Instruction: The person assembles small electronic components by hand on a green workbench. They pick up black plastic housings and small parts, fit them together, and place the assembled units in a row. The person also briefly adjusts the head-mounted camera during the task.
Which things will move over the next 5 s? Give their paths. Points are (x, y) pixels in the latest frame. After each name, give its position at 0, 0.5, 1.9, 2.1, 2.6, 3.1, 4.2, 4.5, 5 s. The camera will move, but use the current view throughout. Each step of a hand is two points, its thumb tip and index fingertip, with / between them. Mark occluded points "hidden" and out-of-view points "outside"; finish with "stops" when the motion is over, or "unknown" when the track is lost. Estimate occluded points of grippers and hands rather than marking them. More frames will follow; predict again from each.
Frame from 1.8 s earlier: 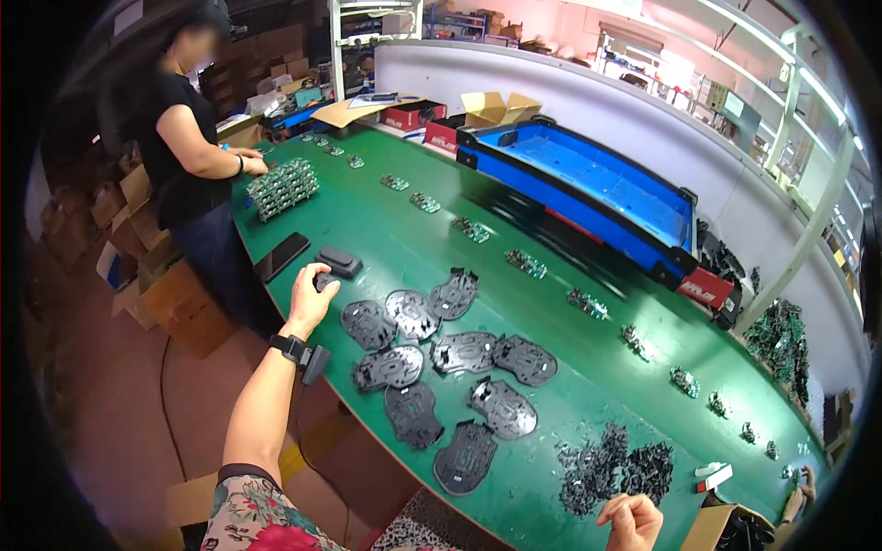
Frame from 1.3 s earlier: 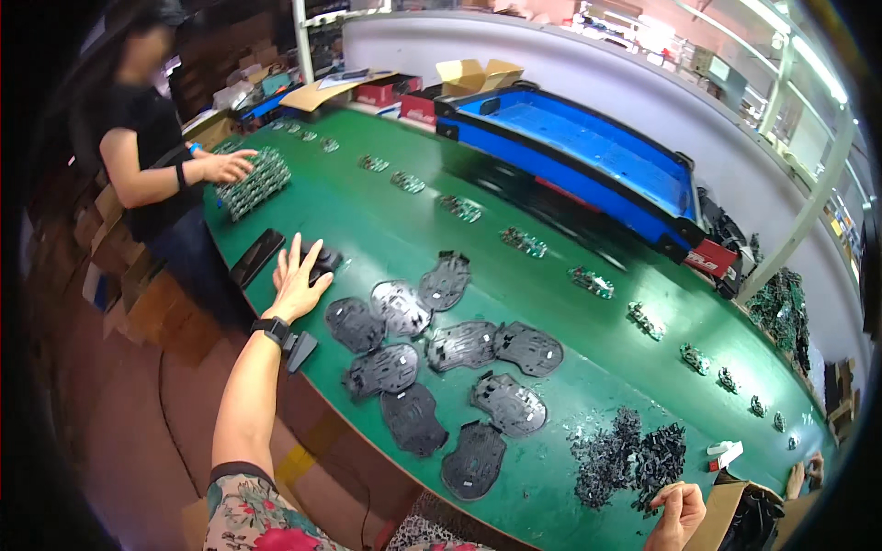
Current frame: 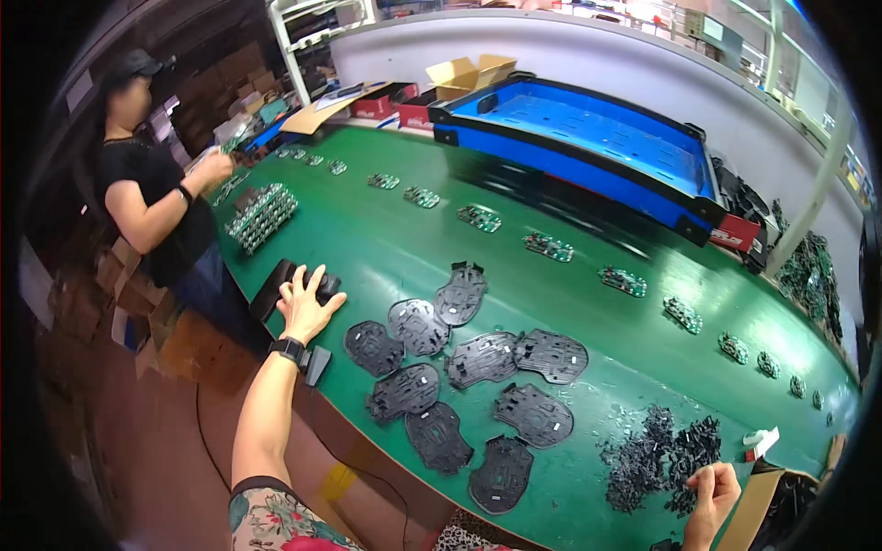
bunch of small black devices: (321, 287) (323, 285) (637, 128) (637, 128) (637, 128) (645, 110) (202, 527) (263, 534) (275, 530)
large blue plastic tray: (579, 142) (579, 142) (579, 142) (579, 142) (577, 141) (572, 141) outside outside outside
left hand: (341, 300)/(321, 271) (328, 293)/(320, 273) (559, 125)/(526, 133) (572, 129)/(547, 146) (596, 144)/(580, 156) (570, 147)/(569, 154) outside outside outside
right hand: (705, 469)/(697, 477) (686, 458)/(680, 470) (683, 468)/(680, 477) (682, 469)/(680, 479) (685, 472)/(684, 477) (678, 470)/(675, 479) (689, 389)/(683, 399) (692, 399)/(684, 411) (694, 425)/(686, 439)

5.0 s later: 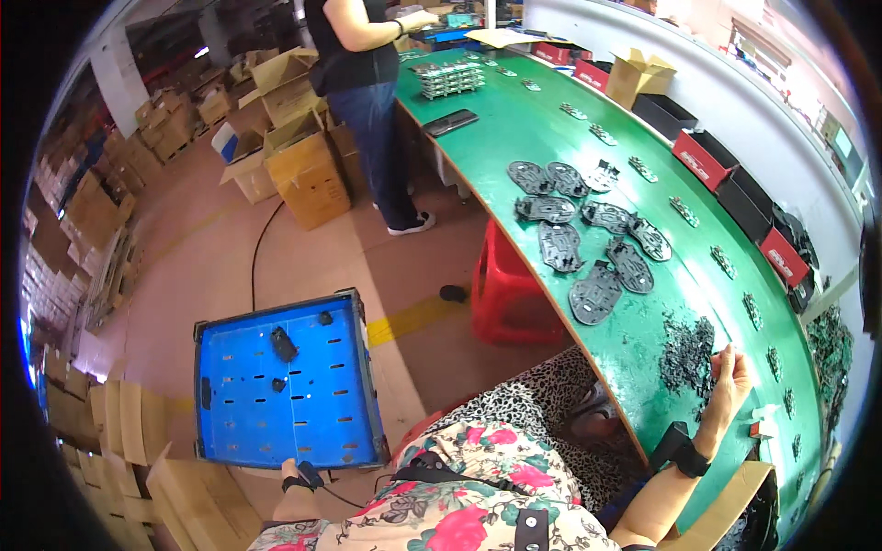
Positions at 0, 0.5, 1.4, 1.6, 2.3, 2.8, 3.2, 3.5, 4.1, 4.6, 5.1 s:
bunch of small black devices: (283, 346) hidden hidden hidden hidden hidden hidden (418, 298) (418, 298) hidden hidden
large blue plastic tray: (285, 387) (358, 347) stops
black plastic mouse base: (594, 293) (594, 293) (594, 293) (594, 293) (594, 293) (581, 306) (587, 313) (587, 318) (604, 331) (639, 337) (657, 331)
left hand: (296, 454)/(301, 451) (306, 253)/(312, 243) (724, 494)/(726, 479) (723, 478)/(739, 454) (562, 335)/(580, 314) (552, 348)/(569, 329) (556, 355)/(575, 331) (561, 357)/(576, 337) (582, 359)/(599, 339) (627, 361)/(640, 345) (654, 341)/(655, 338)
right hand: (731, 347)/(720, 361) (773, 330)/(762, 334) (828, 358)/(826, 372) (845, 368)/(832, 369) (672, 421)/(677, 415) (715, 334)/(714, 331) (696, 331)/(696, 327) (699, 334)/(700, 329) (714, 340)/(712, 335) (685, 368)/(685, 359) (663, 348)/(665, 345)

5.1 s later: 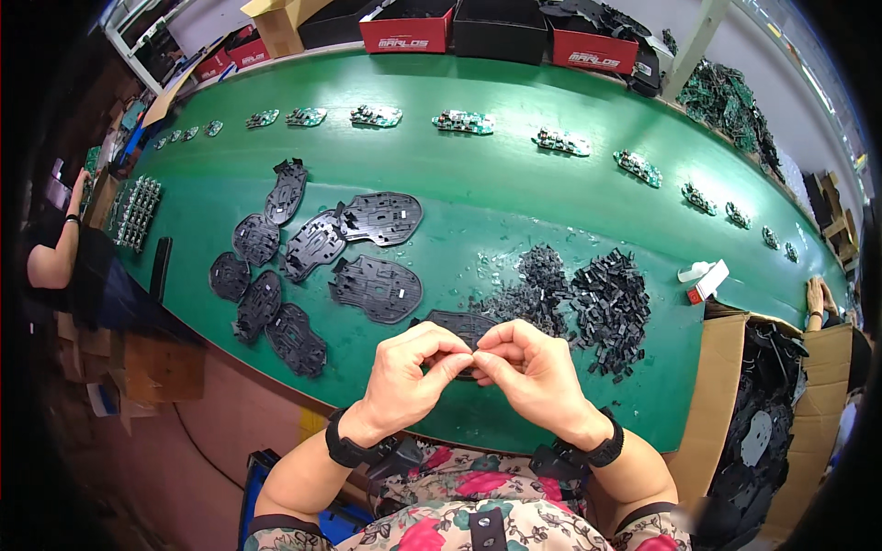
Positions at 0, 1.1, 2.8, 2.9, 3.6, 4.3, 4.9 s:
black plastic mouse base: (462, 340) (447, 364) (461, 367) (466, 366) (445, 367) (446, 364) (433, 363)
left hand: (465, 356)/(464, 350) (459, 352)/(458, 344) (467, 346)/(459, 340) (465, 346)/(458, 340) (418, 405)/(424, 370) (424, 396)/(425, 374) (425, 393)/(424, 372)
right hand: (483, 354)/(485, 346) (485, 362)/(484, 352) (494, 358)/(490, 351) (492, 361)/(487, 353) (602, 290)/(602, 281) (576, 313)/(575, 309) (458, 339)/(457, 329)

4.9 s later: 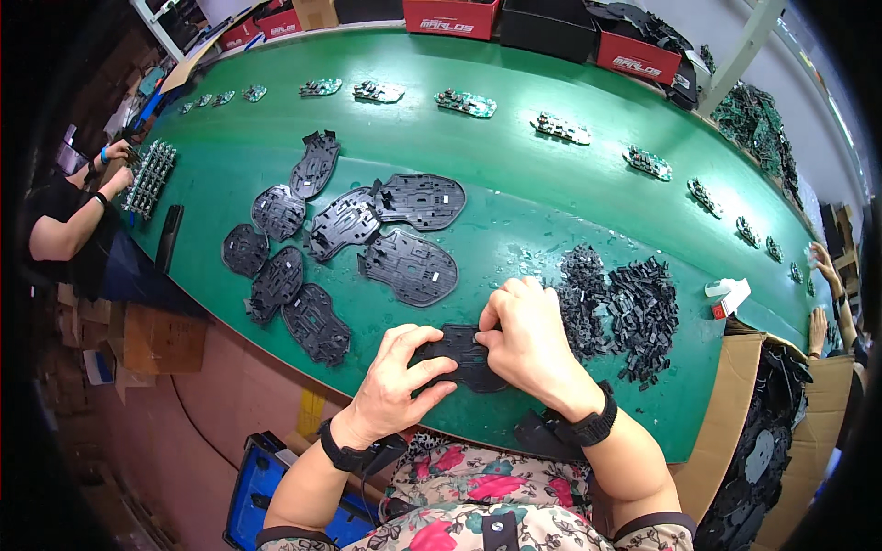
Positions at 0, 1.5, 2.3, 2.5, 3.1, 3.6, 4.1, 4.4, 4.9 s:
black plastic mouse base: (462, 358) (554, 171) (561, 170) stops
black plastic mouse base: (420, 201) (420, 201) (415, 205) (432, 201) (482, 167) (490, 169) (499, 170) stops
left hand: (449, 388)/(452, 367) (528, 186)/(528, 169) (396, 231)/(411, 187) (409, 215)/(422, 182) (460, 173)/(472, 146) (467, 172)/(473, 143) (473, 170)/(477, 149) (475, 174)/(476, 150) (476, 294)/(481, 276)
right hand: (489, 335)/(490, 324) (634, 340)/(630, 331) (595, 284)/(593, 279) (592, 287)/(593, 283) (607, 203)/(605, 201) (496, 151)/(493, 143) (499, 147)/(498, 131) (505, 155)/(512, 139) (524, 145)/(516, 146)

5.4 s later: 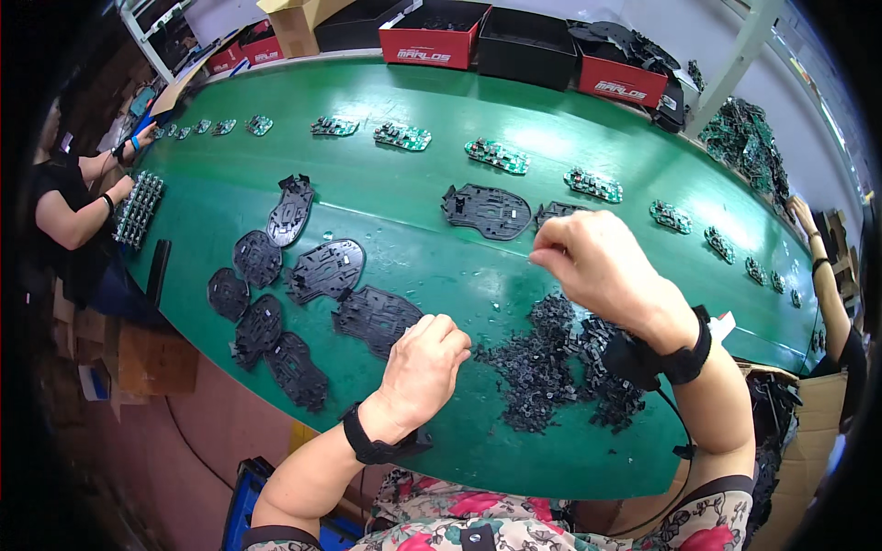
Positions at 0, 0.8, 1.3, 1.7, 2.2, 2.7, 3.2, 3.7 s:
black plastic mouse base: (487, 211) (487, 211) (487, 211) (511, 224) (518, 229) (532, 223) stops
black plastic mouse base: (379, 321) (379, 321) (379, 321) hidden hidden hidden (396, 338) (420, 321)
left hand: (462, 355)/(464, 345) (477, 305)/(473, 297) (506, 201)/(511, 202) (505, 204)/(502, 199) (535, 208)/(513, 194) (503, 197)/(499, 188) (378, 359)/(375, 317) (383, 349)/(389, 324)
right hand: (541, 256)/(545, 252) (497, 299)/(499, 298) (536, 197)/(541, 195) (536, 206)/(533, 204) (543, 214)/(545, 205) (560, 202)/(559, 198) (589, 295)/(591, 288) (605, 311)/(604, 305)

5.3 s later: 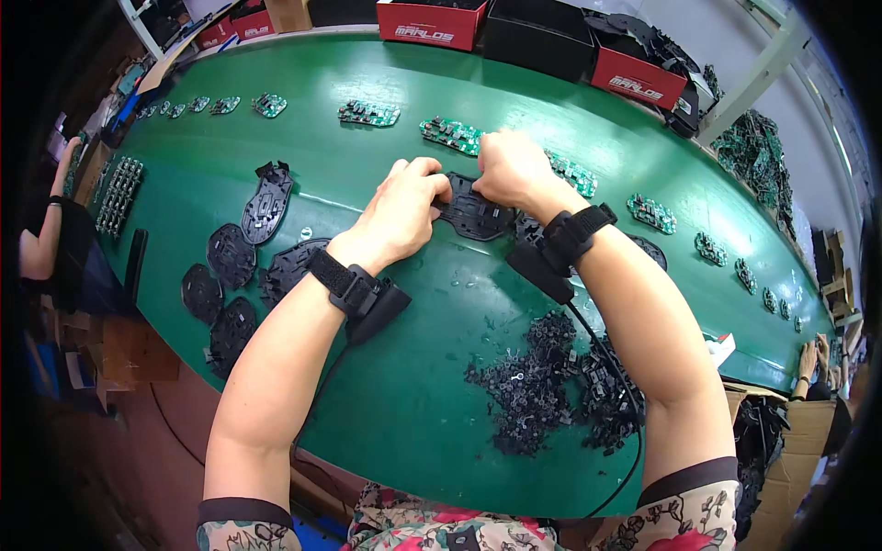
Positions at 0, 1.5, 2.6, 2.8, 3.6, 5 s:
black plastic mouse base: (473, 208) (497, 221) (509, 227) (513, 228) (523, 232) (538, 236)
left hand: (432, 213)/(442, 199) (483, 329)/(478, 321) (517, 207)/(513, 201) (518, 205)/(515, 200) (535, 208)/(526, 206) (572, 219)/(560, 215)
right hand: (489, 178)/(489, 166) (493, 338)/(496, 331) (544, 213)/(539, 209) (542, 214)/(541, 208) (550, 222)/(550, 210) (564, 214)/(571, 210)

